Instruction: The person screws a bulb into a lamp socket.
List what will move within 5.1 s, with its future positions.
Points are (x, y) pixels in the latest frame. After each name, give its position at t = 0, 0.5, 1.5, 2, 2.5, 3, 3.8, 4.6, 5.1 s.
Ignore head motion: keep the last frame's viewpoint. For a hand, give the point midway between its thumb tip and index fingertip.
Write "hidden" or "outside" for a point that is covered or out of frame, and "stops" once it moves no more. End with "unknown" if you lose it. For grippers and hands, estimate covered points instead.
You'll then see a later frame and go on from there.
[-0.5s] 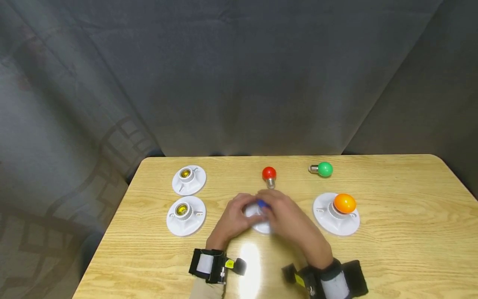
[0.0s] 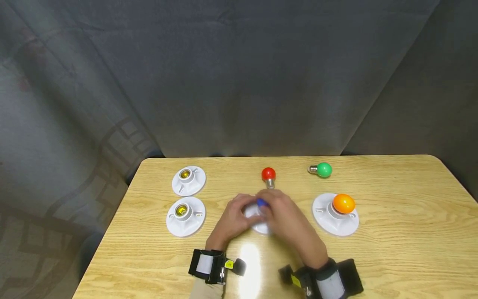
blue light bulb: (263, 202) (264, 201) (271, 203) (288, 202) (303, 199) (322, 196) (345, 196) (349, 197) (349, 197)
white lamp socket: (261, 216) (261, 216) (269, 217) (285, 215) (299, 212) (316, 209) (338, 208) (343, 208) (343, 208)
orange bulb in white socket: (339, 209) (339, 209) (339, 209) (339, 209) (352, 211) (373, 213) (400, 218) stops
left hand: (267, 210) (266, 209) (266, 209) (263, 207) (262, 208) (263, 208) (263, 208) (263, 208) (262, 200)
right hand: (261, 205) (262, 204) (270, 205) (287, 203) (302, 199) (320, 196) (344, 194) (293, 178) (272, 176)

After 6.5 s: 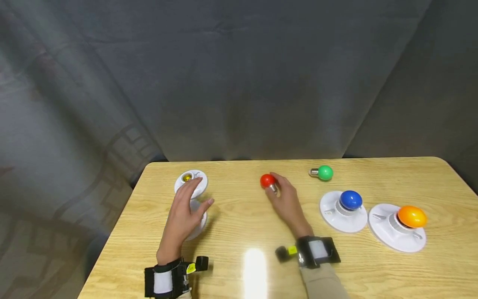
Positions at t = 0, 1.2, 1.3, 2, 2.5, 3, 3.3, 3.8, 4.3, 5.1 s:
red light bulb: (267, 182) (267, 182) (268, 182) (267, 182) (267, 181) (266, 182) (267, 182) (269, 180) (275, 175) (264, 184)
white lamp socket: (192, 218) (195, 219) (199, 219) (218, 216) (239, 215) (261, 213) (265, 213) (268, 214) (267, 205) (265, 203)
left hand: (209, 192) (202, 215) (204, 216) (224, 214) (247, 212) (270, 211) (276, 212) (280, 212) (273, 204) (270, 196)

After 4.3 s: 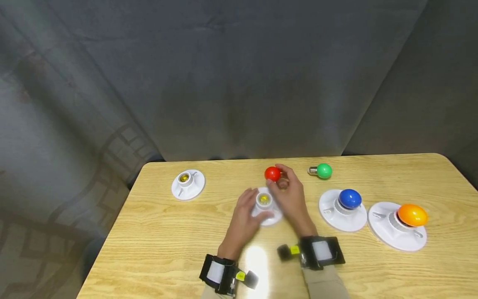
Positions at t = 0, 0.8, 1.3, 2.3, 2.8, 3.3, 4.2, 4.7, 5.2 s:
red light bulb: (273, 174) (262, 183) (261, 187) stops
right hand: (275, 174) (262, 184) (260, 190) (260, 191) (262, 193) (259, 194) (261, 190) (258, 182) (258, 191)

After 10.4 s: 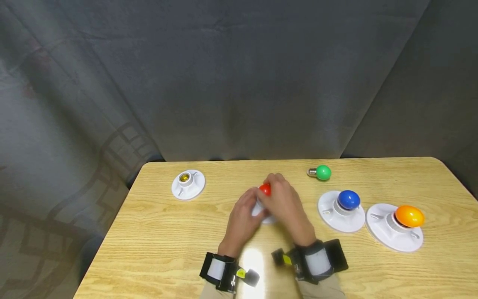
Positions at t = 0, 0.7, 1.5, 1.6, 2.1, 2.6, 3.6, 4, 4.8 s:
right hand: (262, 191) (260, 202) (260, 195) (260, 195) (260, 195) (260, 194) (259, 192) (259, 191) (297, 175)

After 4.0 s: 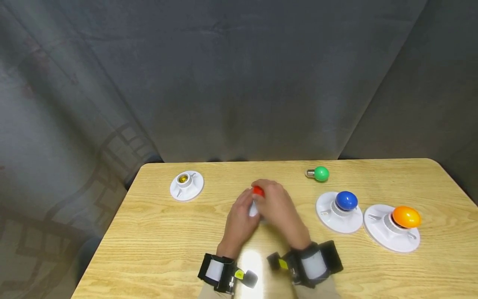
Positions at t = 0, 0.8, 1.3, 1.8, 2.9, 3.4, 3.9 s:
green light bulb: (319, 174) (319, 174) (319, 174) (317, 173) (305, 185) stops
left hand: (263, 200) (267, 199) (267, 199) (267, 199) (264, 199) (253, 194) (208, 190)
right hand: (257, 192) (296, 176) (302, 179) (310, 179) (308, 185) stops

